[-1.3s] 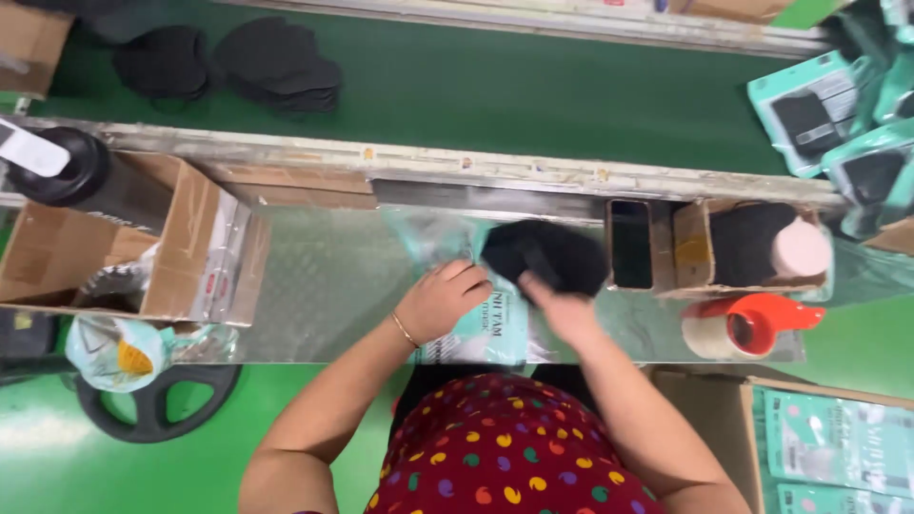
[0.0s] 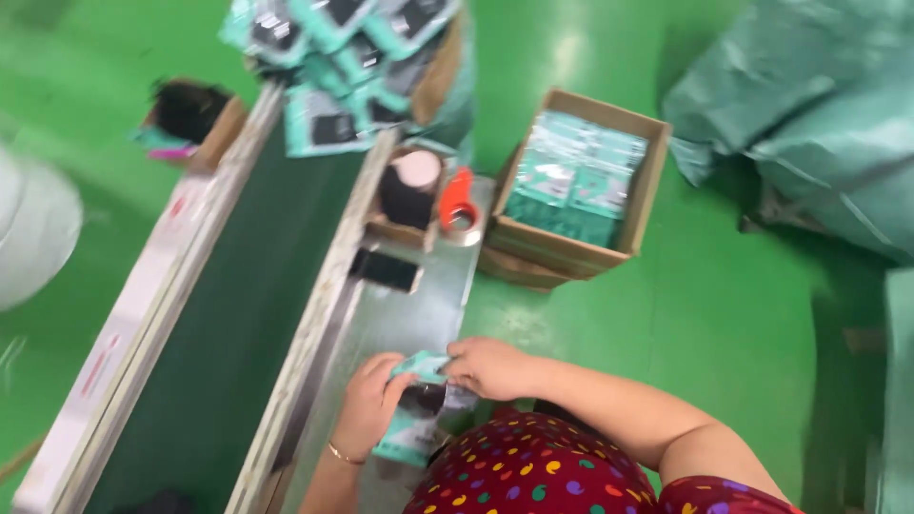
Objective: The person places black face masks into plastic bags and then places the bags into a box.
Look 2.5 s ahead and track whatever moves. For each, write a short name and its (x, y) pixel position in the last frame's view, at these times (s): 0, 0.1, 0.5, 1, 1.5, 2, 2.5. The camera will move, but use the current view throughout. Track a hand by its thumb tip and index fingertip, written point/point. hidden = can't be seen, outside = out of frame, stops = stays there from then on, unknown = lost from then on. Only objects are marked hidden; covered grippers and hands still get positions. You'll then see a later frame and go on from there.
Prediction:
black face mask: (424, 398) (453, 384) (655, 308) (755, 169) (719, 24) outside outside
teal plastic mask bag: (427, 385) (466, 378) (655, 303) (769, 166) (730, 13) outside outside
left hand: (409, 373)/(405, 361) (448, 359)/(445, 348) (642, 296)/(642, 291) (769, 132)/(759, 134) outside (537, 52)/(518, 59) (454, 73)/(412, 99)
right hand: (454, 382)/(448, 373) (489, 376)/(483, 359) (652, 302)/(651, 300) (785, 174)/(793, 176) (760, 8)/(760, 17) outside outside

